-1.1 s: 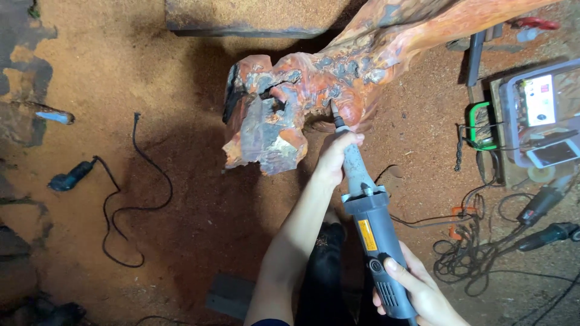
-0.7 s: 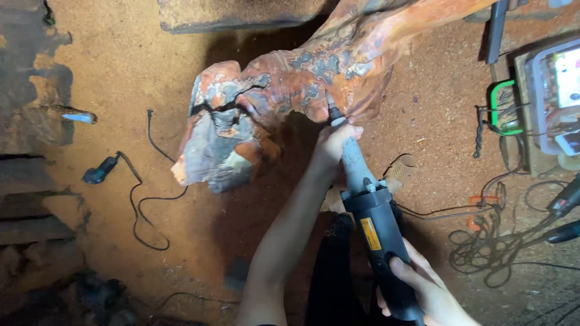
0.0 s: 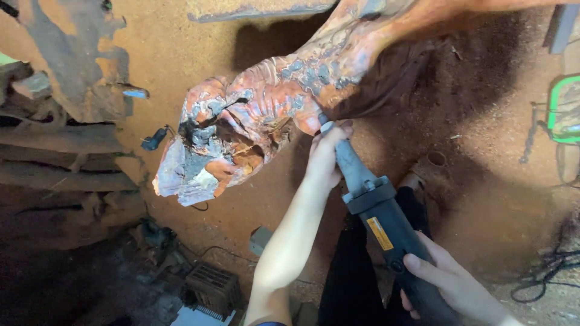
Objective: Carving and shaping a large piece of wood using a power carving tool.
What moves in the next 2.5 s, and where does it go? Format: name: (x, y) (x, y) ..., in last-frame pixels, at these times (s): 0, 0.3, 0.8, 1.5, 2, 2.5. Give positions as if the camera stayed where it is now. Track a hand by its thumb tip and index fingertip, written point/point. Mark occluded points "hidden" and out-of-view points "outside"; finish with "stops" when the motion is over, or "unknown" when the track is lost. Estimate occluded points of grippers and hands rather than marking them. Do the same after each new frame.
gray power carving tool with yellow label: (378, 214) (382, 201) (389, 198) (394, 196) (398, 202) (394, 212)
left hand: (346, 129)/(349, 124) (344, 124)/(345, 121) (352, 119)/(352, 122) (352, 121)/(353, 120) (358, 126)/(346, 127) (368, 158)/(364, 142)
right hand: (402, 258)/(391, 248) (413, 244)/(400, 237) (423, 240)/(404, 235) (429, 235)/(410, 228) (432, 239)/(413, 235) (426, 273)/(404, 230)

